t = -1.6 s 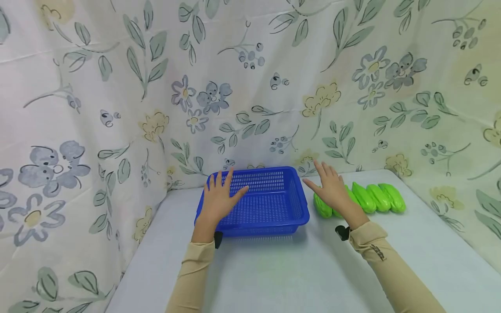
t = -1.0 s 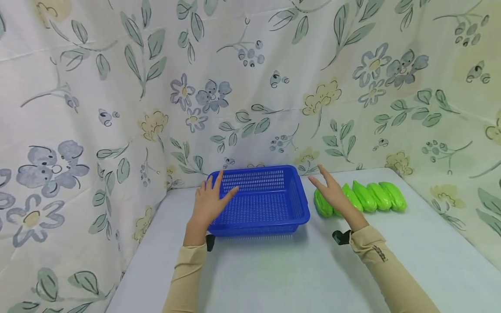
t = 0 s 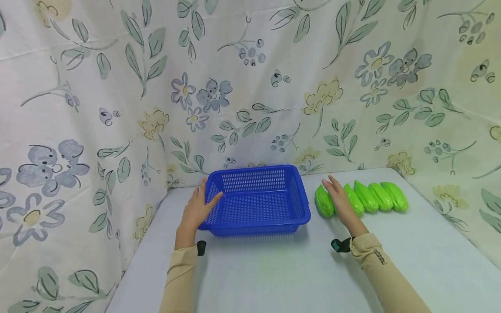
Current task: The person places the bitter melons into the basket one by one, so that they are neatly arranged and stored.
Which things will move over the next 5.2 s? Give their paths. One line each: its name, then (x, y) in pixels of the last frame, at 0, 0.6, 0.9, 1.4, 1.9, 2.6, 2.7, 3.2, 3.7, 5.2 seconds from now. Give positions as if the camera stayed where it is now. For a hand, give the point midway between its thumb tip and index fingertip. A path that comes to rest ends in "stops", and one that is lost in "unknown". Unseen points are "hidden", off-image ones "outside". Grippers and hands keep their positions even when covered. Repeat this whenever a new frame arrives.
green bitter melon: (323, 202) (323, 202) (323, 202) (323, 202) (323, 202) (318, 201) (318, 201) (318, 200) (318, 194) (309, 170)
left hand: (210, 186) (207, 190) (205, 191) (202, 194) stops
right hand: (328, 177) (328, 181) (327, 182) (323, 185) (318, 189) (317, 196) (318, 196) (318, 195) (319, 188) (311, 165)

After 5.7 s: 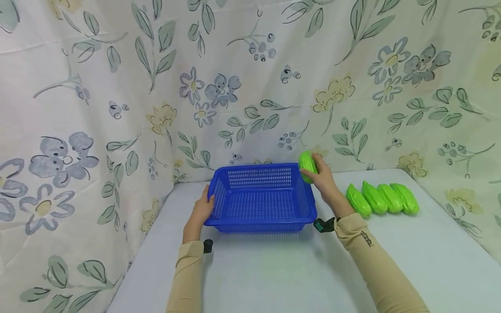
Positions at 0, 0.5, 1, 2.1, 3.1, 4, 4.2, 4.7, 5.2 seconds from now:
green bitter melon: (308, 167) (300, 167) (291, 168) (271, 170) (256, 173) (241, 178) (237, 179) (231, 184) (228, 190)
right hand: (309, 161) (300, 160) (291, 162) (270, 163) (256, 166) (239, 171) (235, 173) (230, 178) (226, 183)

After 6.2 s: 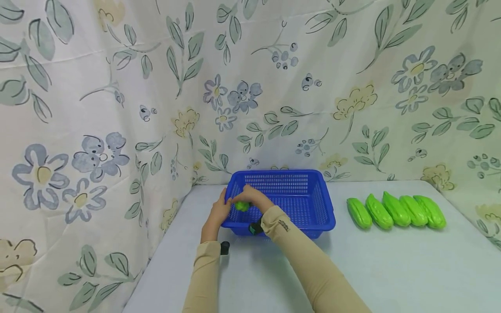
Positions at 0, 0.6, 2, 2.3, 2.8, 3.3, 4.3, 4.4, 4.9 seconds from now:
green bitter melon: (243, 203) (242, 207) (242, 213) stops
right hand: (238, 196) (234, 203) (240, 200) (241, 199) (243, 203) (243, 204) (249, 191) (249, 190) (256, 184)

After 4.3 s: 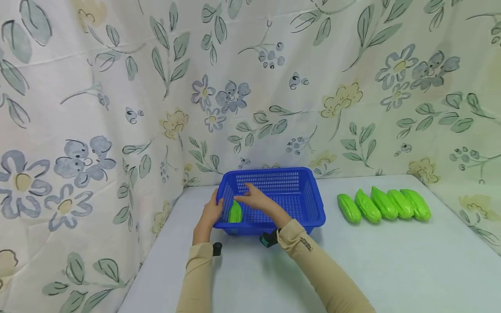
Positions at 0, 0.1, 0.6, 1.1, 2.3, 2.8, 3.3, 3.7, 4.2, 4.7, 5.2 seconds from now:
right hand: (240, 191) (240, 190) (246, 184) (255, 183) (296, 176) (312, 176) (328, 177) (338, 182) (345, 190) (347, 195) (346, 200)

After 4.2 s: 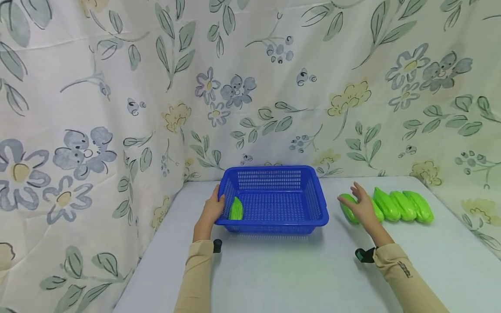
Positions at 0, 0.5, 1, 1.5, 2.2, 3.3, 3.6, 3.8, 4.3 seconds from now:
green bitter melon: (350, 209) (350, 209) (349, 207) (349, 207) (351, 206) (344, 186) (339, 181) (335, 177) (322, 170)
right hand: (349, 190) (351, 195) (349, 200) (349, 202) (352, 200) (345, 180) (339, 175) (335, 171) (321, 164)

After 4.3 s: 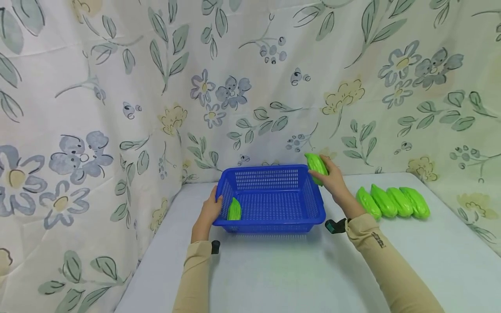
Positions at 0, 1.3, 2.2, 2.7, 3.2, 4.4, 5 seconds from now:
green bitter melon: (317, 169) (281, 161) (264, 166) (258, 174) (251, 181) (250, 196) (249, 201)
right hand: (317, 162) (280, 154) (261, 160) (255, 167) (248, 174) (245, 189) (243, 198)

